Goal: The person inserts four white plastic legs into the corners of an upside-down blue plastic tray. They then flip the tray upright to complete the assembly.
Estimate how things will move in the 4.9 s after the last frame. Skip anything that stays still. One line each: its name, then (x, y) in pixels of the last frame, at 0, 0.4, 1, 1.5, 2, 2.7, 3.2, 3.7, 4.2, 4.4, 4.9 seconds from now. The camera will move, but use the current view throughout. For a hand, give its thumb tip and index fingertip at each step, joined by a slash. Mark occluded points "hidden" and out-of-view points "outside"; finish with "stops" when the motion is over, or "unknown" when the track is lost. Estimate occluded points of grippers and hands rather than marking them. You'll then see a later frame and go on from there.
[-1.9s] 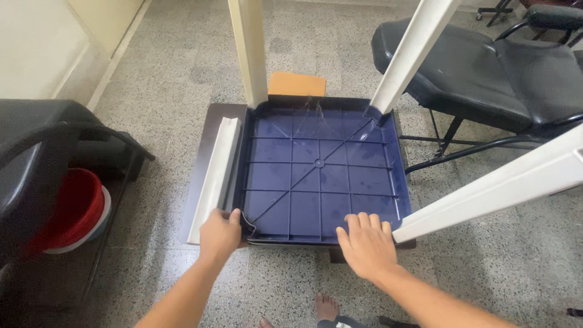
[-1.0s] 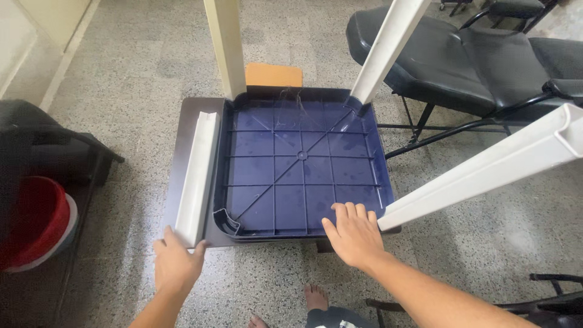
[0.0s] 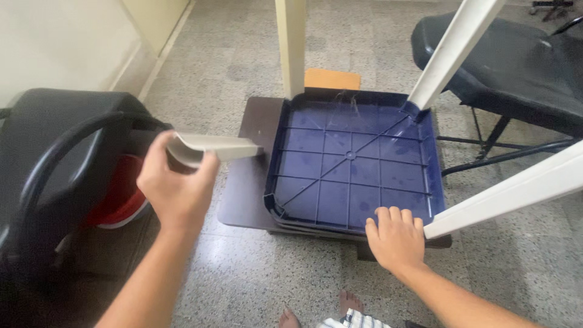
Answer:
white plastic leg: (217, 149) (185, 158) (212, 166) (244, 162) (237, 160) (246, 164) (253, 172) (252, 165) (251, 160) (259, 163) (260, 164)
left hand: (207, 147)/(186, 131) (135, 88)/(102, 69) (150, 79)/(118, 63) (217, 81)/(185, 64) (201, 78)/(165, 64) (226, 89)/(192, 70) (242, 109)/(214, 86) (253, 104)/(221, 78) (260, 107)/(233, 84) (261, 112)/(233, 81) (265, 120)/(236, 90)
right hand: (369, 222)/(379, 213) (369, 224)/(379, 214) (368, 224)/(377, 216) (368, 224)/(378, 220) (370, 225)/(377, 219) (371, 225)/(377, 217) (349, 224)/(354, 211) (331, 218)/(339, 207) stops

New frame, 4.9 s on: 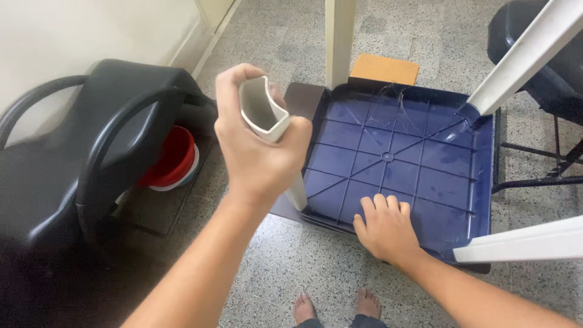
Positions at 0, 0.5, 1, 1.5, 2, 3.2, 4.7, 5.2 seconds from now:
blue plastic tray: (389, 162) (391, 164) (391, 162) (393, 162) (391, 162) (392, 163) (395, 162) (397, 172)
white plastic leg: (285, 159) (290, 165) (288, 163) (290, 160) (291, 164) (289, 159) (294, 161) (295, 103)
left hand: (295, 116)/(268, 83) (356, 15)/outside (356, 15)/outside (364, 2)/outside outside (340, 72)/(302, 84) (305, 132)/(288, 50) (288, 180)/(261, 136)
right hand: (357, 218)/(368, 210) (360, 221)/(368, 208) (361, 221)/(368, 208) (361, 220)/(368, 206) (361, 220)/(367, 207) (360, 218)/(369, 206) (370, 228)/(371, 229) (370, 232)/(378, 239)

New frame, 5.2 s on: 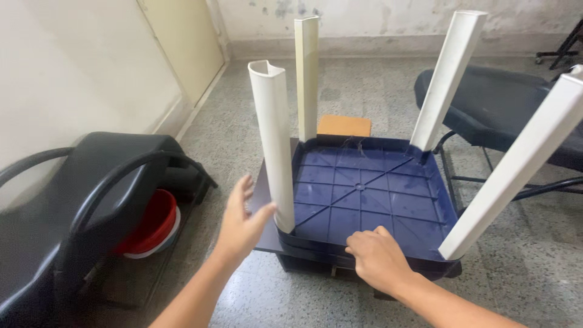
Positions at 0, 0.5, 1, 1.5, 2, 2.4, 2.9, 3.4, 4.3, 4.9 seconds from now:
blue plastic tray: (362, 195) (366, 191) (369, 172) (362, 159) (359, 145) (358, 144) (353, 145) (355, 148) (353, 126) (364, 80)
white plastic leg: (275, 146) (281, 79) (275, 63) (273, 56) (269, 45) (270, 48) (264, 53) (268, 55) (286, 22) hidden
left hand: (274, 205)/(249, 174) (294, 193)/(267, 158) (311, 199)/(263, 123) (295, 190)/(257, 120) (294, 178)/(256, 109) (299, 147)/(260, 97) (278, 139)/(252, 94) (279, 179)/(268, 154) (261, 143)/(266, 128) (261, 61)/(270, 76)
right hand: (349, 249)/(356, 255) (357, 195)/(363, 199) (369, 145)/(373, 149) (363, 125)/(362, 127) (441, 86)/(467, 56) (494, 102)/(456, 100) (487, 100)/(452, 104) (462, 159)/(431, 143) (467, 170)/(450, 143) (516, 52)/(486, 71)

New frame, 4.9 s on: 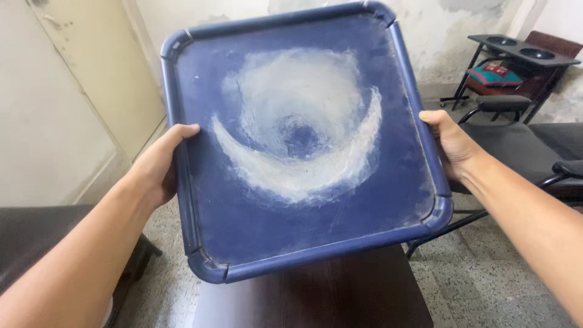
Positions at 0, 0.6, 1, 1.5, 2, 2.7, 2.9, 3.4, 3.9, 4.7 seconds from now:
blue plastic tray: (301, 141) (302, 149) (300, 152) (302, 151) (301, 143) (292, 138) (285, 143) (299, 148) (305, 148) (304, 162)
left hand: (194, 129)/(206, 141) (186, 119)/(206, 139) (194, 122)/(211, 140) (173, 127)/(206, 147) (182, 146)/(200, 153) (209, 165)/(168, 173) (254, 172)/(214, 186) (206, 184)/(222, 181) (193, 183)/(216, 178) (171, 161)/(196, 172)
right hand: (422, 114)/(403, 127) (412, 109)/(393, 126) (413, 119)/(393, 131) (432, 137)/(405, 148) (432, 163)/(398, 165) (381, 202)/(369, 189) (347, 211)/(334, 194) (360, 252)/(355, 256) (434, 148)/(413, 155) (445, 177)/(415, 184)

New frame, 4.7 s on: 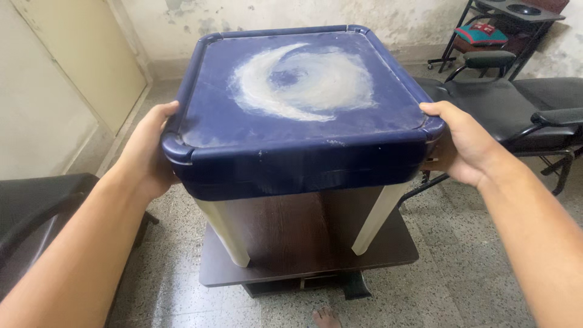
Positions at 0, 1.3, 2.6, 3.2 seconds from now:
blue plastic tray: (301, 98) (298, 97) (288, 105) (288, 105)
left hand: (176, 105)/(199, 119) (173, 125)/(174, 134) (219, 191)/(264, 186) (242, 193)/(216, 136)
right hand: (426, 105)/(400, 118) (412, 104)/(397, 113) (274, 242)/(276, 217) (341, 205)/(346, 267)

